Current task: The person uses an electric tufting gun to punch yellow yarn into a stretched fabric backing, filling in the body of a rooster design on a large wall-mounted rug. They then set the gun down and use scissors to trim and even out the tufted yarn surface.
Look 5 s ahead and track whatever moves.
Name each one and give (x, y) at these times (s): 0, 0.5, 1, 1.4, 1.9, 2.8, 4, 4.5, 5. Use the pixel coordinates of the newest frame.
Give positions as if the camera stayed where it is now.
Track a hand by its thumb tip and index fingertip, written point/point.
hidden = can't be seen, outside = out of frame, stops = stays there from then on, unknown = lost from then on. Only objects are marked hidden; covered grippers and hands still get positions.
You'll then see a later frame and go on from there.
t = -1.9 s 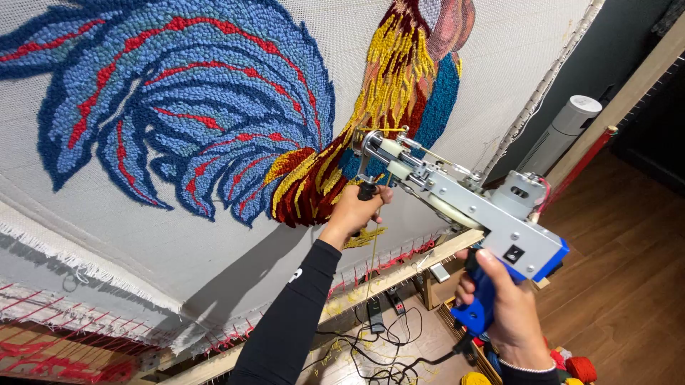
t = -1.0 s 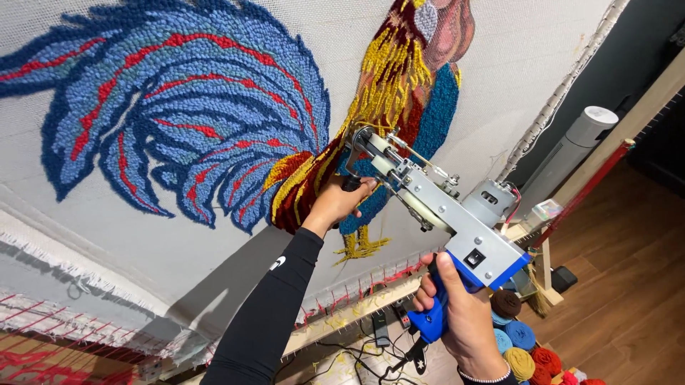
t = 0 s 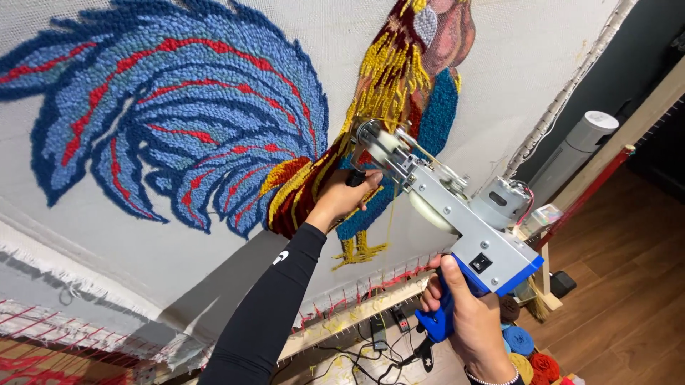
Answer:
silver and blue tufting gun: (454, 214) (474, 226) (533, 250) (503, 254) (482, 246) (467, 235) (450, 225) (456, 219) (459, 219)
left hand: (380, 176)/(380, 177) (401, 190)/(396, 176) (434, 207)/(433, 206) (412, 226)/(416, 225) (395, 234)/(398, 235) (378, 234)/(386, 235) (375, 199)/(374, 195) (374, 194)/(378, 195) (374, 192)/(380, 189)
right hand: (447, 260)/(432, 265) (470, 278)/(465, 282) (544, 316)/(517, 294) (522, 319)/(493, 303) (501, 308)/(473, 295) (482, 301)/(460, 289) (449, 275)/(429, 281) (458, 270)/(429, 274) (463, 269)/(435, 272)

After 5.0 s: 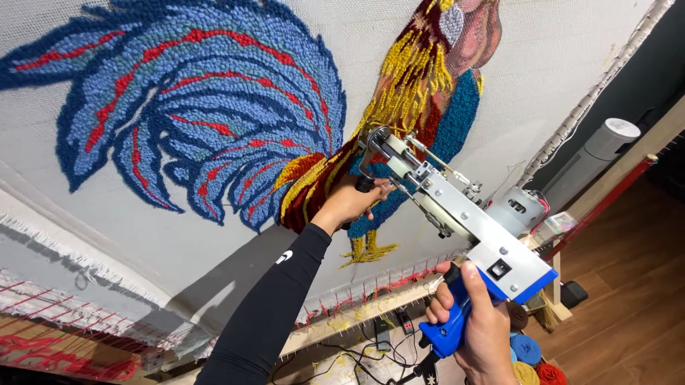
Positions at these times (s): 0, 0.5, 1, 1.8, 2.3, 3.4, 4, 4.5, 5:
silver and blue tufting gun: (469, 218) (474, 216) (478, 215) (480, 213) (480, 212) (572, 233) (609, 242) (621, 239) (612, 238)
left hand: (385, 188)/(391, 185) (390, 186)/(396, 181) (397, 181)/(397, 176) (405, 176)/(400, 178) (404, 172)/(402, 184) (472, 189)/(467, 186) (411, 164)/(394, 125) (399, 114)/(397, 75) (394, 122)/(390, 111)
right hand: (471, 267)/(442, 269) (475, 267)/(446, 269) (479, 265)/(452, 269) (476, 263)/(457, 265) (472, 260)/(456, 259) (585, 300)/(555, 305) (637, 315)/(595, 288) (652, 315)/(600, 286) (648, 314)/(593, 286)

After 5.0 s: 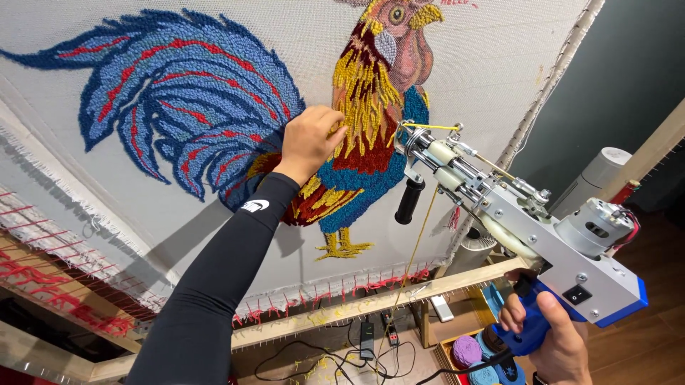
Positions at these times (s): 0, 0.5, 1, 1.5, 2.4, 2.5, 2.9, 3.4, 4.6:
silver and blue tufting gun: (527, 232) (530, 240) (515, 240) (494, 237) (454, 243) (450, 241) (444, 242) (443, 246) (445, 239)
left hand: (345, 128)/(340, 119) (323, 106)/(321, 105) (313, 160)/(314, 163) (341, 214)/(330, 215) (385, 214)/(381, 221) (384, 216)/(379, 221) (380, 216)/(381, 222) (379, 224)/(378, 232) (381, 220)/(382, 221)
right hand: (548, 297)/(515, 277) (552, 303)/(523, 282) (538, 302)/(511, 281) (519, 299)/(489, 281) (466, 295)/(446, 282) (461, 291)/(448, 280) (451, 289)/(433, 280) (450, 291)/(433, 283) (452, 286)/(433, 277)

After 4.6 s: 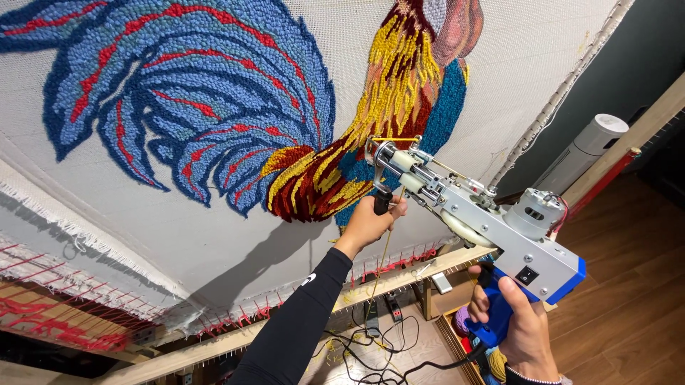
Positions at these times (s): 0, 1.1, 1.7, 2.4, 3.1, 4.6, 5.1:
silver and blue tufting gun: (485, 226) (435, 205) (437, 205) (442, 206) (492, 229) (481, 236) (443, 223)
left hand: (405, 206)/(404, 207) (381, 177)/(378, 178) (383, 173)/(379, 177) (388, 168)/(386, 171) (415, 197)/(415, 198) (408, 212)/(408, 215) (391, 188)/(389, 198)
right hand: (505, 280)/(475, 269) (429, 249)/(417, 250) (432, 251)/(422, 249) (437, 252)/(429, 251) (507, 289)/(483, 273) (495, 292)/(470, 280) (439, 273)/(431, 271)

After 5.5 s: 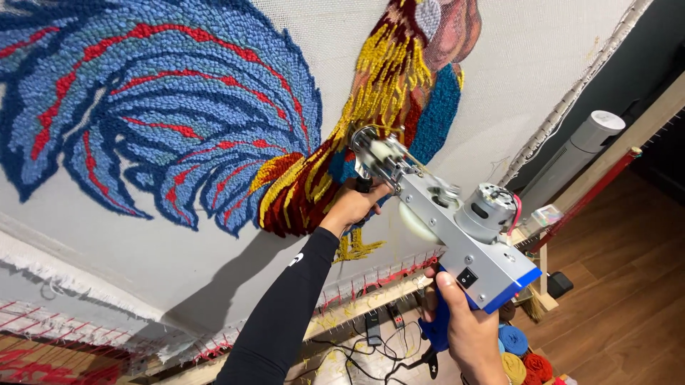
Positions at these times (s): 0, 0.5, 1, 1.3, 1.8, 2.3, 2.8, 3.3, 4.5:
silver and blue tufting gun: (444, 225) (449, 227) (450, 229) (494, 234) (550, 243) (550, 243) (546, 245) (538, 245) (519, 239)
left hand: (391, 188)/(390, 194) (393, 187)/(389, 196) (393, 185)/(393, 192) (409, 199)/(412, 202) (438, 207)/(438, 206) (364, 151)/(372, 152) (385, 175)/(381, 163) (378, 175)/(371, 151) (437, 211)/(432, 214)
right hand: (443, 278)/(434, 274) (446, 282)/(446, 284) (451, 289)/(454, 290) (508, 293)/(502, 282) (581, 312)/(530, 282) (583, 312)/(538, 282) (575, 312)/(530, 284) (570, 313)/(524, 284) (550, 299)/(507, 277)

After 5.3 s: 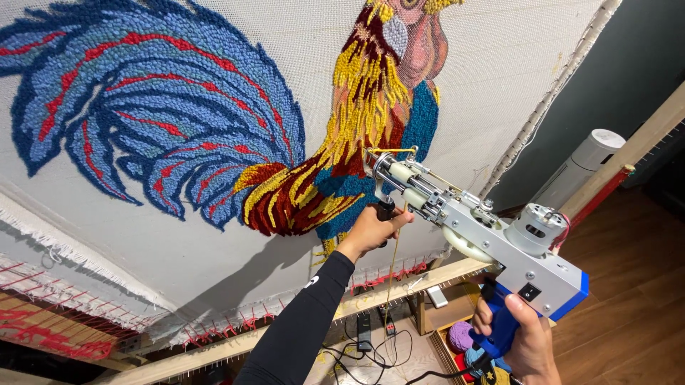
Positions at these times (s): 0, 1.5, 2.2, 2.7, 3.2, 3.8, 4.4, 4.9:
silver and blue tufting gun: (486, 241) (473, 229) (429, 211) (437, 211) (434, 210) (437, 211) (439, 208) (444, 207)
left hand: (411, 217)/(409, 223) (404, 204)/(399, 201) (383, 179)/(382, 193) (387, 180)/(382, 191) (386, 178)/(382, 189) (385, 174)/(384, 185) (383, 173)/(376, 185) (382, 173)/(374, 187)
right hand: (512, 297)/(483, 280) (492, 282)/(476, 271) (441, 269)/(444, 260) (437, 267)/(440, 267) (435, 266)/(438, 274) (441, 259)/(438, 259) (442, 256)/(423, 252) (449, 254)/(425, 252)

